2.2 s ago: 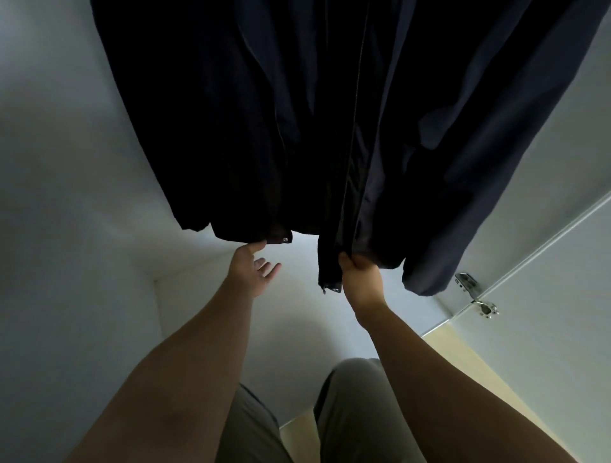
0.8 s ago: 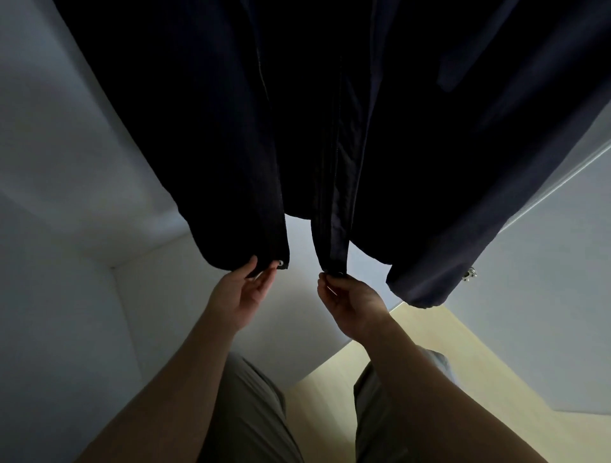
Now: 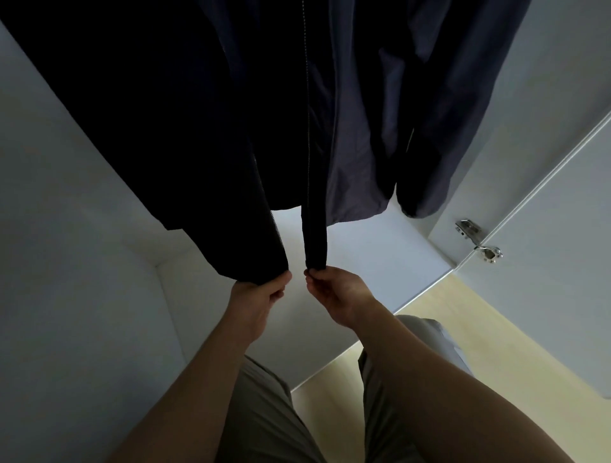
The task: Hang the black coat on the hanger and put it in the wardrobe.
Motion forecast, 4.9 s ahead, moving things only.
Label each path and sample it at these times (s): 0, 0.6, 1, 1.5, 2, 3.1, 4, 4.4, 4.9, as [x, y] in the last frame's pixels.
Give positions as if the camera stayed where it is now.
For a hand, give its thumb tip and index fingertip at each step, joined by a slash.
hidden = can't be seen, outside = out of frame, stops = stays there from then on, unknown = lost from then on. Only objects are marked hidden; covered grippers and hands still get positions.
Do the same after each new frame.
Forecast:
black coat with white stripes: [286, 110] [282, 103] [291, 98] [293, 97] [292, 98] [286, 110] [291, 112] [297, 108] [294, 101]
left hand: [287, 277]/[280, 266] [290, 255]/[283, 253] [293, 257]/[280, 249] [286, 253]/[278, 249] [279, 274]/[272, 270] [282, 256]/[268, 251] [284, 258]/[274, 265] [287, 268]/[274, 267] [279, 262]/[282, 260]
right hand: [308, 276]/[307, 272] [304, 269]/[318, 279] [296, 273]/[299, 274] [300, 282]/[302, 284] [302, 280]/[305, 281] [290, 268]/[288, 271] [293, 268]/[295, 269] [295, 274]/[296, 276] [296, 263]/[288, 272]

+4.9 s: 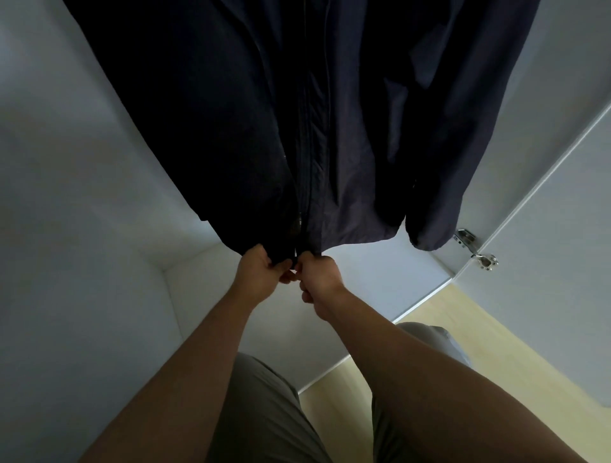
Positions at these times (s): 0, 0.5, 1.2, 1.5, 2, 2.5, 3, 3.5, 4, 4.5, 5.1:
black coat with white stripes: [305, 115] [313, 116] [321, 106] [323, 100] [320, 77] [313, 26] outside outside outside outside outside
left hand: [288, 262]/[290, 260] [284, 263]/[277, 267] [297, 268]/[283, 260] [285, 263]/[281, 270] [297, 230]/[287, 245] [308, 175]/[301, 188] [296, 46]/[294, 57] outside outside outside outside
right hand: [304, 263]/[297, 270] [296, 270]/[299, 268] [298, 245]/[298, 249] [296, 231]/[296, 234] [296, 175]/[298, 181] [301, 99]/[299, 108] outside outside unknown

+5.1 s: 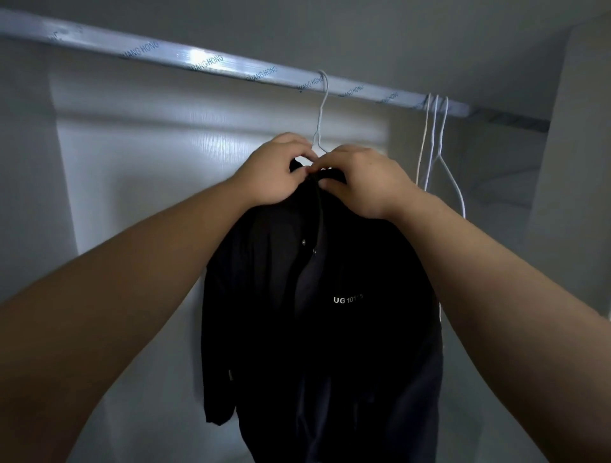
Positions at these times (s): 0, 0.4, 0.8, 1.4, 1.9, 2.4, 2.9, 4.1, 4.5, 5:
black coat with white stripes: [323, 325] [318, 320] [319, 321] [300, 322] [312, 326] [332, 325] [340, 328] [315, 327] [309, 327] [313, 322]
left hand: [305, 172]/[316, 159] [310, 176]/[300, 180] [301, 178]/[303, 181] [308, 172]/[304, 176] [296, 245]/[274, 239] [315, 236]/[310, 246] [327, 238]/[330, 238] [297, 256]/[294, 245] [298, 247]/[300, 247] [297, 240]/[296, 244]
right hand: [323, 181]/[310, 170] [317, 182]/[316, 175] [314, 174]/[318, 168] [308, 174]/[312, 175] [297, 273]/[325, 262] [339, 258]/[341, 254] [340, 252]/[334, 270] [304, 255]/[306, 247] [309, 268]/[301, 252] [325, 272]/[316, 264]

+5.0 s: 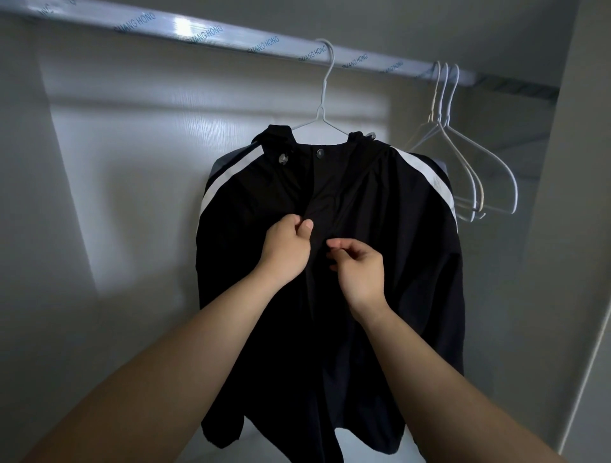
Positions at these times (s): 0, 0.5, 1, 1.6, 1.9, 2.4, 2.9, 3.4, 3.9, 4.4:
black coat with white stripes: [329, 296] [332, 290] [332, 290] [334, 356] [334, 368] [324, 377] [314, 372] [304, 368] [327, 298] [327, 298]
left hand: [306, 218]/[305, 222] [303, 218]/[302, 219] [290, 355]/[297, 354] outside outside outside outside outside [255, 424]/[259, 423] [210, 142]/[214, 146]
right hand: [336, 249]/[327, 241] [331, 278]/[325, 273] [331, 394]/[334, 372] outside outside outside outside outside [337, 419]/[342, 418] [400, 129]/[401, 113]

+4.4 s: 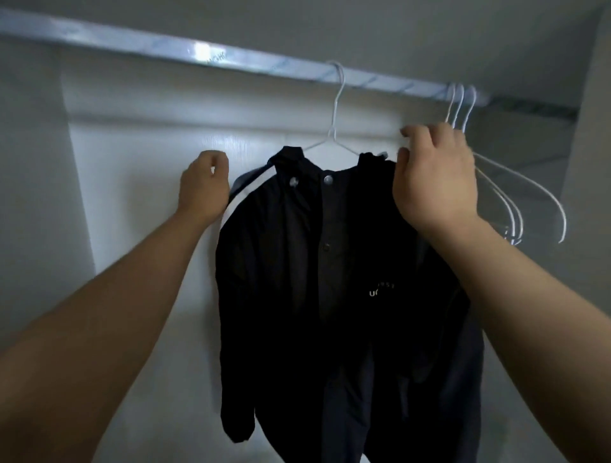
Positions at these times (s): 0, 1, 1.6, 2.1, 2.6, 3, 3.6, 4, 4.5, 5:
black coat with white stripes: [339, 320] [326, 316] [332, 314] [343, 310] [331, 310] [328, 308] [339, 303] [311, 318] [143, 357] [78, 369]
white wire hanger: [331, 147] [326, 146] [327, 144] [330, 145] [330, 145] [329, 145] [330, 144] [282, 131] [73, 110] [44, 26]
left hand: [220, 159]/[224, 163] [211, 184]/[217, 181] [220, 205]/[218, 201] [251, 171]/[254, 175] [235, 193]/[238, 184] [218, 184]/[228, 194] [310, 132]/[316, 140] [293, 121]/[264, 146] [97, 99]/[93, 134] [83, 109]/[44, 87]
right hand: [411, 152]/[413, 135] [460, 184]/[453, 196] [442, 167]/[439, 192] [409, 159]/[414, 172] [405, 175]/[433, 186] [409, 176]/[438, 186] [416, 164]/[427, 185] [343, 169]/[362, 199] [138, 186]/[141, 197] [140, 131]/[163, 181]

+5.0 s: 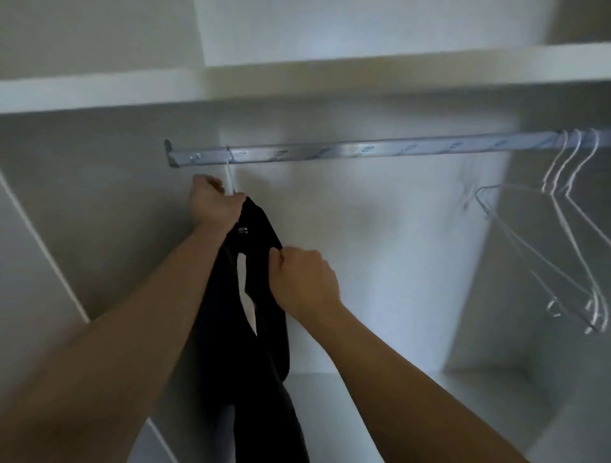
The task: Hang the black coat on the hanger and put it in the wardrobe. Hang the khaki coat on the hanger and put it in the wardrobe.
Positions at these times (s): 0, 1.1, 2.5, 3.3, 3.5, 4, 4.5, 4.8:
black coat with white stripes: [248, 344] hidden [268, 291] [268, 291] [268, 291] [268, 291] hidden hidden
beige wire hanger: [549, 234] [549, 234] [549, 234] [541, 214] [541, 219] outside hidden hidden

